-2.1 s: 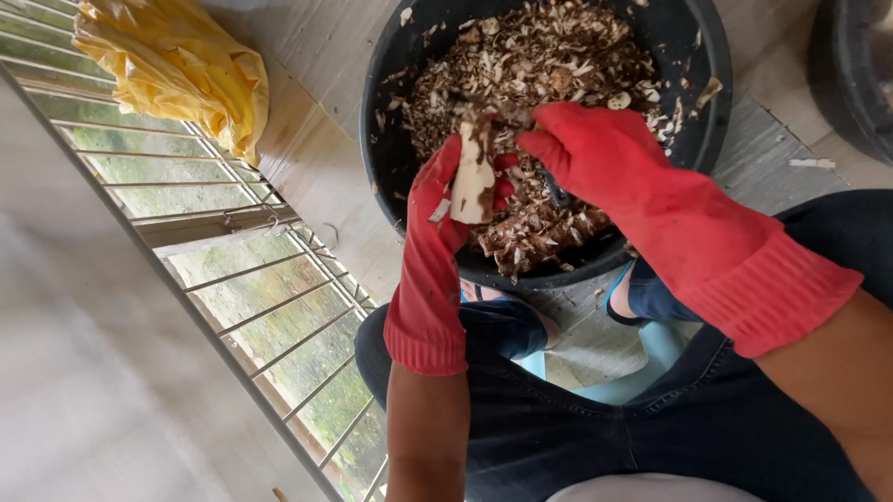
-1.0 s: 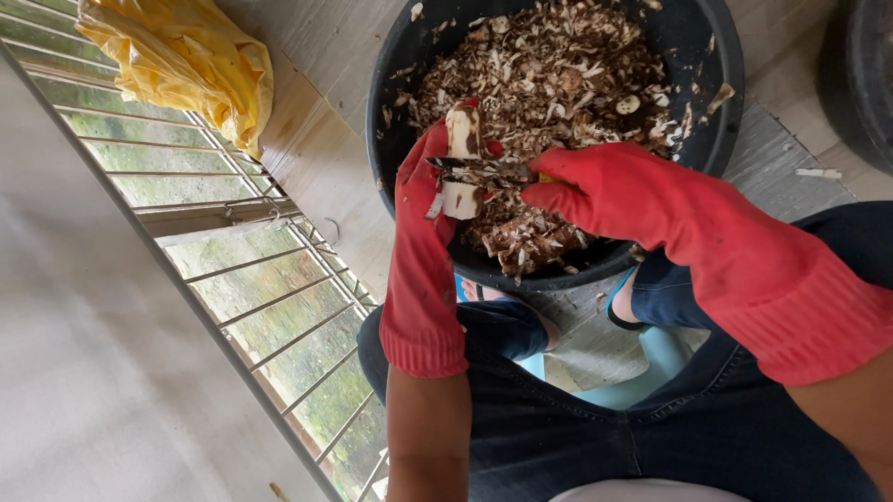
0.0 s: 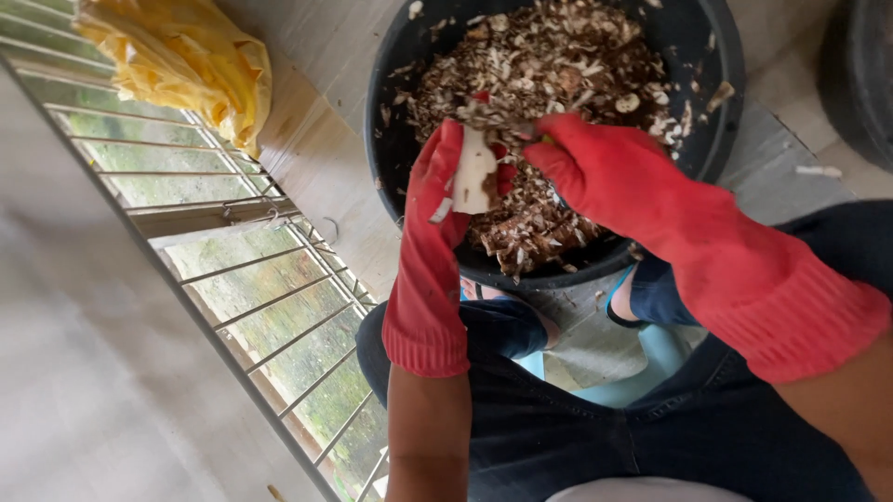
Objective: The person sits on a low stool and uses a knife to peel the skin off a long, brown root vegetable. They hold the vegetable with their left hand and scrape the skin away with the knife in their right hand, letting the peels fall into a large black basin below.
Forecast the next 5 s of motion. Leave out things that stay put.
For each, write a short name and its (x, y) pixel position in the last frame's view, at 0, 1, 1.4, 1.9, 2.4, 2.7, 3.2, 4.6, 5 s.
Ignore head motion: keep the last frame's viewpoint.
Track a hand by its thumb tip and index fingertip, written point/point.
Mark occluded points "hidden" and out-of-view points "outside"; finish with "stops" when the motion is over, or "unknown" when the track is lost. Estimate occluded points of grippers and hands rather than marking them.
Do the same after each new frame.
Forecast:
yellow-handled knife: (509, 127) (491, 148) (524, 109) (505, 125) (493, 142) (527, 102) (530, 97) (520, 115) (537, 91)
left hand: (448, 129)/(464, 122) (387, 232)/(366, 231) (449, 134)/(461, 118) (437, 170)/(459, 146) (463, 146)/(477, 119) (461, 136)/(474, 121) (443, 123)/(481, 116) (442, 138)/(456, 160) (452, 131)/(481, 116)
right hand: (534, 153)/(538, 134) (525, 168)/(523, 140) (537, 131)/(554, 112) (529, 152)/(536, 146) (520, 156)/(529, 165) (540, 126)/(553, 123) (548, 128)/(564, 120) (539, 140)/(555, 129) (552, 129)/(566, 120)

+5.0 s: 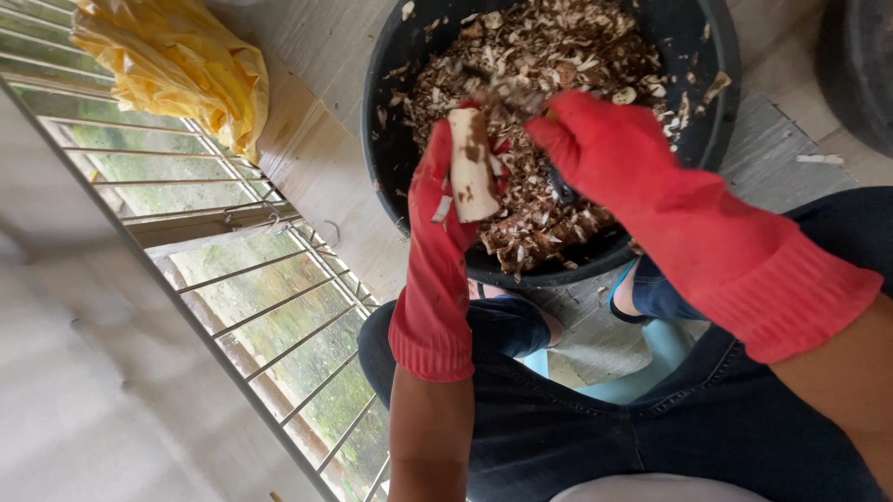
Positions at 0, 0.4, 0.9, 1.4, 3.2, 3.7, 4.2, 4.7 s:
short, partly peeled root piece: (472, 165) (470, 164) (472, 178) (470, 162) (467, 171) (474, 171) (474, 147) (467, 145)
yellow-handled knife: (519, 96) (469, 170) (530, 88) (516, 117) (490, 140) (509, 112) (503, 124) (500, 127)
left hand: (440, 138)/(469, 122) (434, 157)/(448, 135) (448, 150)/(476, 133) (437, 132)/(469, 122) (464, 189)/(481, 203) (440, 144)/(468, 132) (502, 169)/(461, 113) (494, 170)/(459, 115)
right hand: (534, 133)/(549, 124) (501, 196)/(513, 173) (538, 116)/(559, 123) (530, 134)/(542, 125) (518, 148)/(523, 147) (526, 137)/(541, 122) (523, 143)/(537, 145) (519, 153)/(548, 147)

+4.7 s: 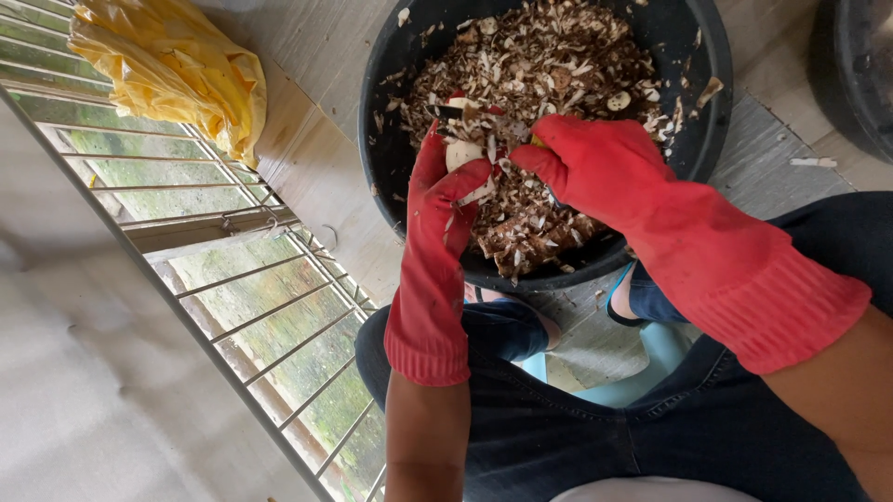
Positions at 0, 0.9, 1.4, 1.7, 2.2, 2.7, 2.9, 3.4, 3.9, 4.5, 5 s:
short, partly peeled root piece: (465, 144) (452, 150) (466, 158) (454, 160) (460, 158) (449, 155) (474, 163) (455, 153) (462, 159) (449, 156) (462, 159)
yellow-handled knife: (498, 125) (460, 183) (477, 160) (525, 86) (469, 163) (461, 181) (492, 128) (479, 167) (493, 143) (466, 185) (463, 196)
left hand: (492, 169)/(457, 113) (444, 144)/(452, 117) (443, 148)/(471, 127) (426, 143)/(454, 113) (433, 130)/(442, 109) (438, 167)/(417, 172) (438, 173)/(436, 165) (426, 139)/(439, 114) (435, 144)/(460, 137) (409, 138)/(454, 126) (440, 172)/(459, 148)
right hand: (517, 151)/(546, 145) (489, 204)/(515, 195) (502, 173)/(544, 170) (534, 118)/(556, 135) (523, 136)/(542, 123) (496, 193)/(513, 185) (515, 139)/(540, 162) (506, 187)/(524, 180) (515, 165)/(534, 172) (499, 209)/(521, 193) (495, 191)/(526, 203)

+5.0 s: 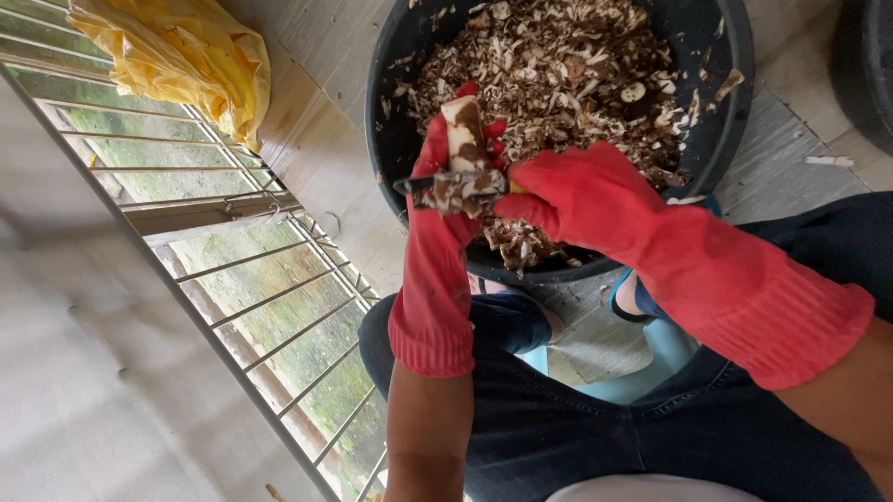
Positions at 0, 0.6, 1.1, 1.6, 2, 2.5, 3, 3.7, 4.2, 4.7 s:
short, partly peeled root piece: (467, 149) (470, 161) (470, 164) (470, 150) (461, 152) (472, 162) (477, 165) (465, 151) (482, 167) (474, 157)
yellow-handled knife: (469, 185) (496, 141) (501, 125) (476, 180) (477, 189) (509, 118) (490, 144) (476, 173) (526, 85) (527, 90)
left hand: (444, 163)/(464, 138) (437, 135)/(476, 121) (437, 132)/(479, 122) (492, 148)/(484, 119) (439, 136)/(467, 111) (419, 177)/(412, 171) (437, 145)/(452, 133) (419, 143)/(464, 117) (449, 135)/(487, 119) (441, 129)/(481, 110)
right hand: (502, 180)/(534, 195) (518, 155)/(553, 179) (530, 139)/(561, 163) (509, 204)/(549, 193) (518, 207)/(551, 195) (534, 140)/(561, 163) (516, 146)/(554, 174) (512, 193)/(541, 191) (542, 126)/(570, 140) (540, 131)/(569, 144)

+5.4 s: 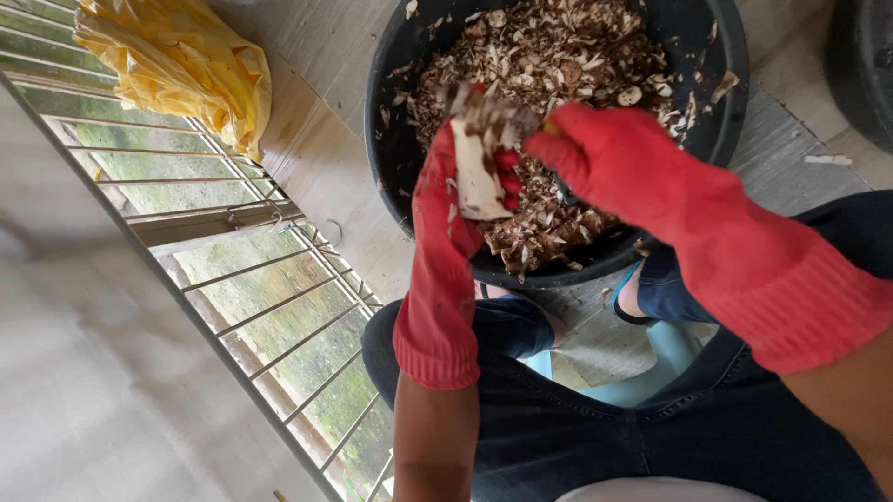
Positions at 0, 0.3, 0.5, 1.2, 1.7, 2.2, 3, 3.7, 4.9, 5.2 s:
short, partly peeled root piece: (479, 167) (492, 167) (486, 159) (473, 146) (464, 157) (466, 144) (523, 147) (510, 163) (519, 166) (498, 162)
yellow-handled knife: (512, 117) (535, 99) (499, 150) (490, 170) (502, 162) (494, 180) (536, 108) (521, 109) (553, 88) (503, 153)
left hand: (445, 153)/(466, 126) (447, 150)/(464, 115) (462, 150)/(461, 128) (447, 129)/(472, 86) (412, 172)/(464, 85) (421, 121)/(465, 80) (536, 91)/(579, 79) (467, 134)/(540, 129) (488, 135)/(500, 109) (487, 133)/(507, 100)
right hand: (535, 142)/(561, 167) (543, 124)/(565, 156) (523, 157)/(551, 188) (525, 196)/(557, 187) (535, 185)/(564, 182) (532, 195)/(558, 191) (563, 119)/(588, 116) (538, 139)/(564, 132) (553, 127)/(585, 146) (523, 169)/(553, 176)

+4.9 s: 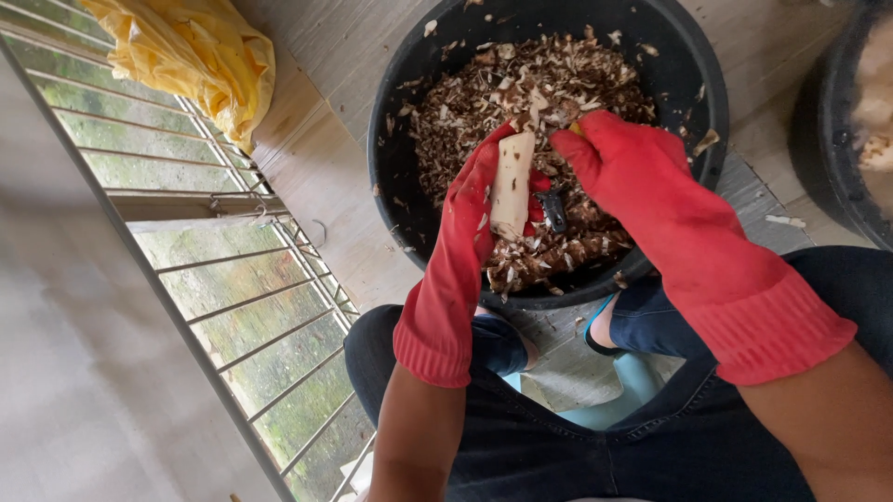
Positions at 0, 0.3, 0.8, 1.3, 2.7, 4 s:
short, partly peeled root piece: (512, 184) (493, 177) (496, 181) (482, 159) (485, 174) hidden
yellow-handled knife: (554, 114) (503, 168) (518, 146) (495, 182) (557, 130) (693, 89)
left hand: (487, 151)/(499, 129) (486, 149)/(507, 121) (474, 145)/(498, 118) (457, 155)/(469, 139) (461, 145)/(494, 137) (572, 164)/(567, 158)
right hand: (552, 149)/(577, 172) (521, 184)/(546, 196) (539, 169)/(569, 176) (527, 189)/(539, 182) (562, 155)/(580, 160) (720, 105)/(707, 104)

